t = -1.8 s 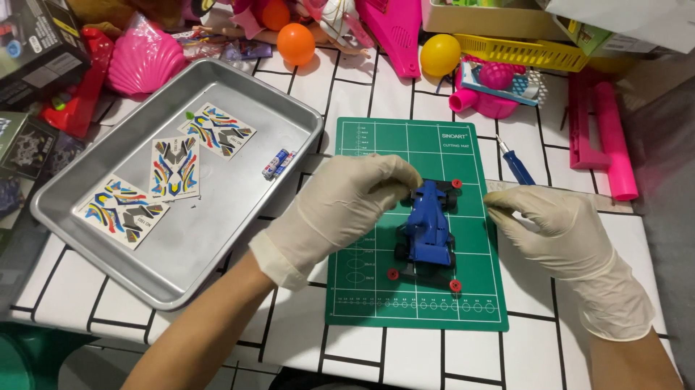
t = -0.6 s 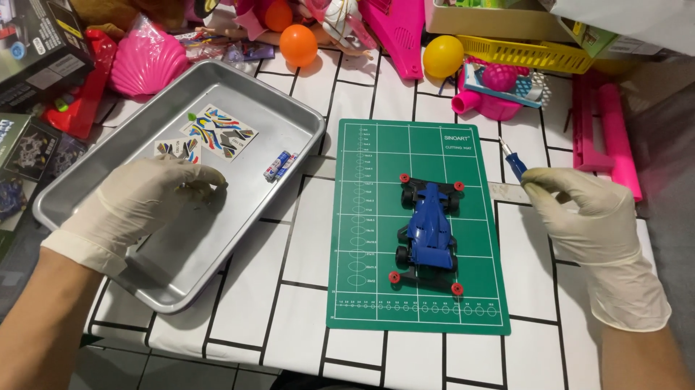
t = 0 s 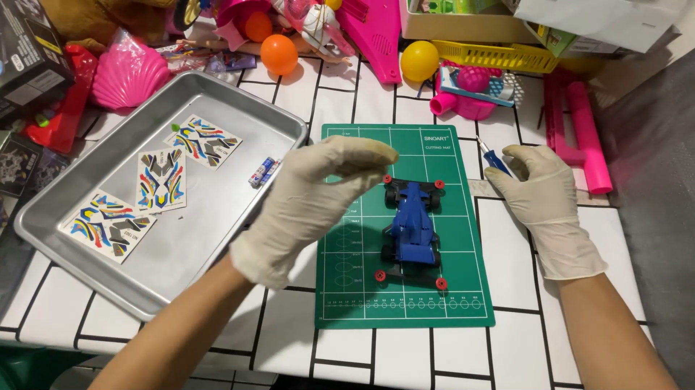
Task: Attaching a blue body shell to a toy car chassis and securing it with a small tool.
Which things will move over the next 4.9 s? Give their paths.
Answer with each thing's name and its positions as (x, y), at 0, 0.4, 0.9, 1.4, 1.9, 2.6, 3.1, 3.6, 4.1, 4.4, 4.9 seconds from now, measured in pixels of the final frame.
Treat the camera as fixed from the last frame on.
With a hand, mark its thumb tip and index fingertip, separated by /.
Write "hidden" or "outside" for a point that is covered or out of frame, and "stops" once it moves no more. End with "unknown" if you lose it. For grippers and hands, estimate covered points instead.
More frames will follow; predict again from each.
blue-handled screwdriver: (495, 161) (503, 164) (450, 188) (450, 189) (454, 192) (468, 183) (476, 181) (482, 194) (401, 252) (389, 258) (386, 262)
tiny metal screw: hidden hidden hidden hidden hidden (423, 178) (424, 177) (421, 196) hidden hidden hidden
left hand: (387, 181)/(391, 159) (419, 177)/(413, 152) (417, 183)/(412, 161) (421, 184)/(416, 164) (422, 179)/(420, 164) (419, 180)/(424, 157) (412, 185)/(420, 161) (391, 181)/(402, 171) (347, 230)/(365, 237) (364, 274)/(360, 273) (371, 290)/(361, 280)
right hand: (490, 170)/(505, 151) (499, 172)/(499, 154) (462, 194)/(455, 183) (462, 196)/(456, 182) (461, 196)/(452, 180) (466, 193)/(489, 161) (475, 192)/(495, 155) (489, 202)/(507, 168) (410, 261)/(406, 241) (406, 264)/(398, 243) (401, 266)/(394, 249)

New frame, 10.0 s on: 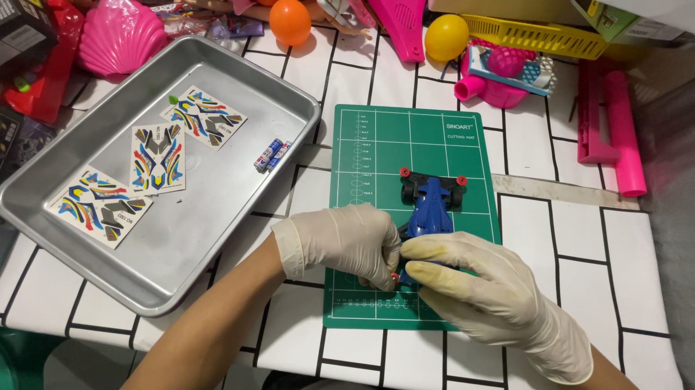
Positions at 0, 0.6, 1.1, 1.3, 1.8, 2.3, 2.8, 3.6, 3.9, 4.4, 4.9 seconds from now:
blue-handled screwdriver: (407, 277) (408, 278) (406, 279) (409, 280) (454, 251) (520, 194) (528, 182) (532, 183) (536, 186) (502, 202) (492, 205)
left hand: (388, 289)/(378, 283) (388, 289)/(378, 283) (387, 289)/(379, 284) (387, 290)/(378, 283) (385, 296)/(378, 282) (354, 216)/(373, 201) (177, 196)/(179, 180) (176, 203)/(185, 174) (283, 197)/(298, 137) (429, 196)/(452, 149) (428, 200)/(452, 153)
right hand: (420, 281)/(414, 268) (418, 283)/(415, 269) (415, 284)/(410, 275) (413, 290)/(415, 273) (448, 260)/(471, 229) (509, 199)/(546, 179) (520, 187)/(545, 173) (524, 188)/(547, 173) (528, 188)/(557, 166) (505, 209)/(521, 200) (502, 212)/(515, 205)

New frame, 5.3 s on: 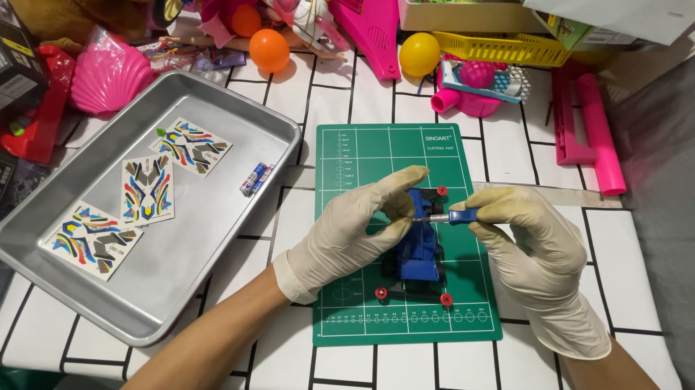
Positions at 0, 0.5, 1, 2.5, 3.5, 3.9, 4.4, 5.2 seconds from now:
blue-handled screwdriver: (460, 217) (466, 220) (477, 222) (483, 216) stops
left hand: (403, 215)/(422, 173) (403, 219)/(424, 176) (403, 213)/(421, 171) (414, 221)/(412, 169) (413, 217)/(417, 179) (415, 218)/(413, 178) stops
right hand: (471, 223)/(480, 216) (470, 229)/(482, 213) (476, 235)/(496, 193) (480, 223)/(511, 190) (477, 228)/(505, 198) (476, 225)/(509, 200) stops

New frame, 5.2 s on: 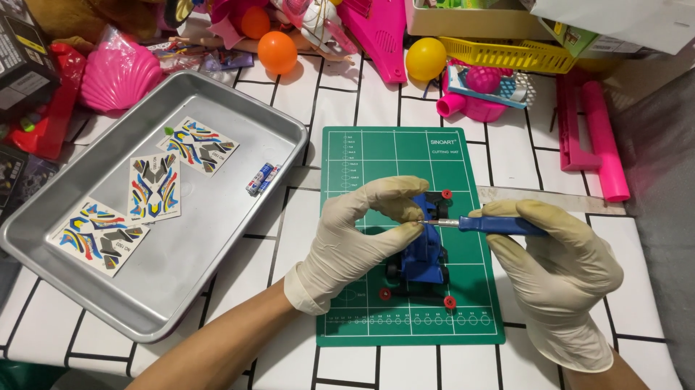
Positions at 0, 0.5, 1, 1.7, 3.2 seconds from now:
blue-handled screwdriver: (490, 224) (491, 224) (492, 204) (401, 157) (399, 165)
tiny metal screw: (422, 222) (420, 222) (427, 209) (383, 187) hidden
left hand: (423, 225)/(422, 184) (425, 230)/(424, 187) (369, 168)/(368, 142) (361, 163)/(378, 153) (392, 192)/(396, 182)
right hand: (487, 232)/(519, 205) (488, 233)/(520, 204) (491, 214)/(523, 179) (407, 158)/(403, 123) (405, 164)/(399, 143)

